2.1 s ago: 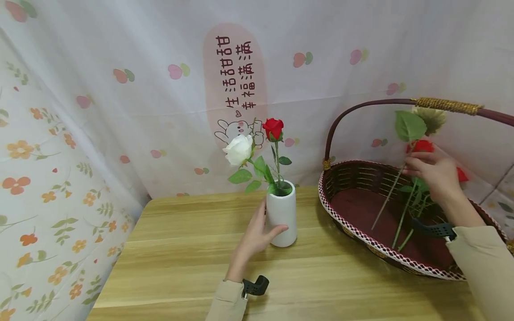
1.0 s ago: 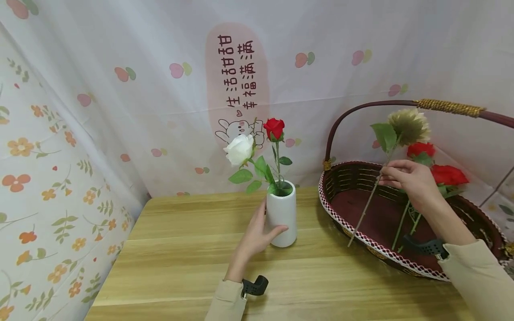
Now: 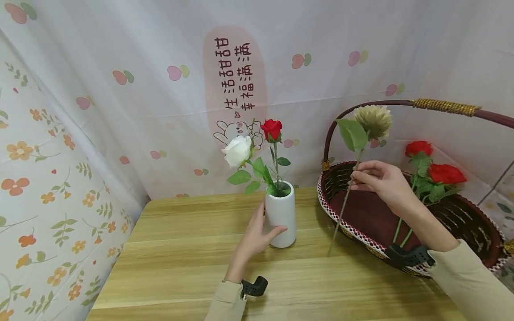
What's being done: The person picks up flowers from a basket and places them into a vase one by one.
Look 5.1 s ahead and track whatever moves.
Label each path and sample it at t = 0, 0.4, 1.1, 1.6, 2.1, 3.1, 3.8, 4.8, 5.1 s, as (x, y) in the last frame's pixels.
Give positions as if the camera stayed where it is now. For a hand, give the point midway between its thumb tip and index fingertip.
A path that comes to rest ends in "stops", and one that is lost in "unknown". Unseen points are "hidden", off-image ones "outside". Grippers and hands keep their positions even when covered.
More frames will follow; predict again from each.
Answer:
pale yellow flower: (359, 156) (351, 147) (337, 118) (333, 104) (331, 99) (305, 133) (299, 145) (286, 156) (287, 156)
right hand: (358, 173) (350, 163) (334, 134) (328, 119) (325, 116) (302, 150) (296, 166) (287, 176) (288, 176)

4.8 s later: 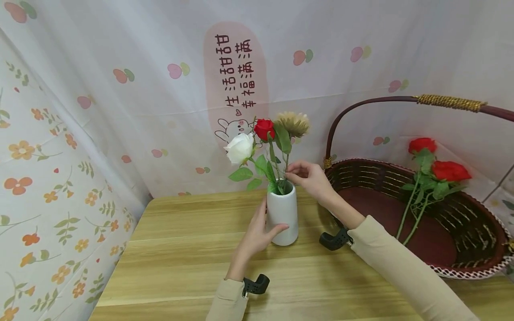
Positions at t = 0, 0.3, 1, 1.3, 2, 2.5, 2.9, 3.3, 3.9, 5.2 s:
right hand: (289, 174) (290, 174) (305, 177) (316, 178) (349, 173) (369, 170) (390, 167) (406, 166) (419, 174) unknown

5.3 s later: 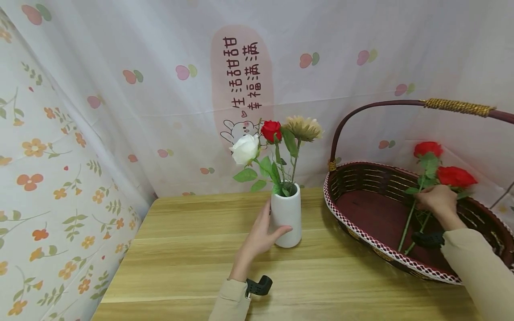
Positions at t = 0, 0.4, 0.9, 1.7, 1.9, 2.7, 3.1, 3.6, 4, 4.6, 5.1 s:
long-stemmed red rose: (422, 180) (425, 179) (421, 174) (423, 156) (422, 154) (417, 145) (398, 154) (375, 162) (363, 166) (353, 151) (364, 120)
right hand: (424, 198) (424, 199) (416, 190) (419, 162) unknown

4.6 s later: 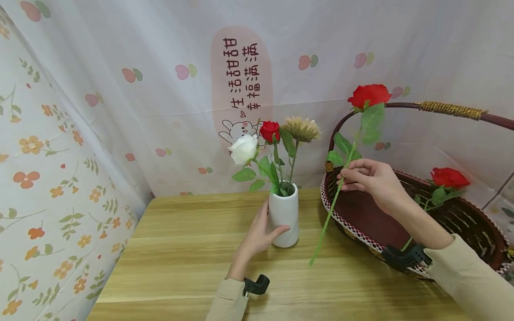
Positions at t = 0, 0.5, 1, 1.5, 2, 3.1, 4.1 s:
long-stemmed red rose: (353, 150) (363, 120) (371, 104) (362, 107) (343, 122) (330, 138) (312, 147)
right hand: (346, 173) (355, 140) (360, 119) (351, 123) (334, 139) (318, 159) (303, 172)

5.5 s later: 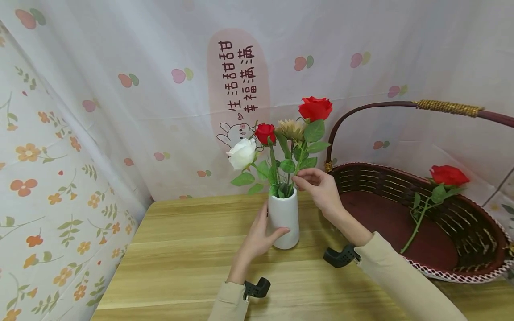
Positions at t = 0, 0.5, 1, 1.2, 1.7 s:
right hand: (299, 177) (312, 180) (329, 179) (339, 177) (372, 170)

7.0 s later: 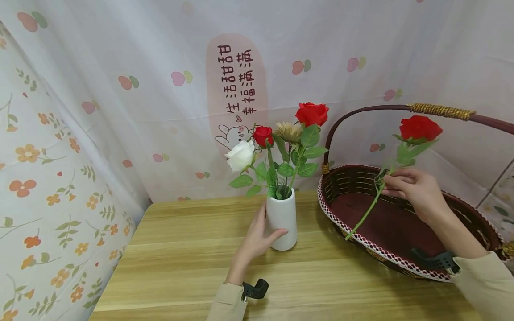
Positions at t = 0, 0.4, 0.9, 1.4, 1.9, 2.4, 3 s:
red rose with curved stem: (388, 175) (375, 177) (361, 173) (356, 158) (357, 142) (355, 134) (337, 141)
right hand: (391, 177) (377, 181) (363, 178) (357, 163) (356, 148) (352, 141) (335, 147)

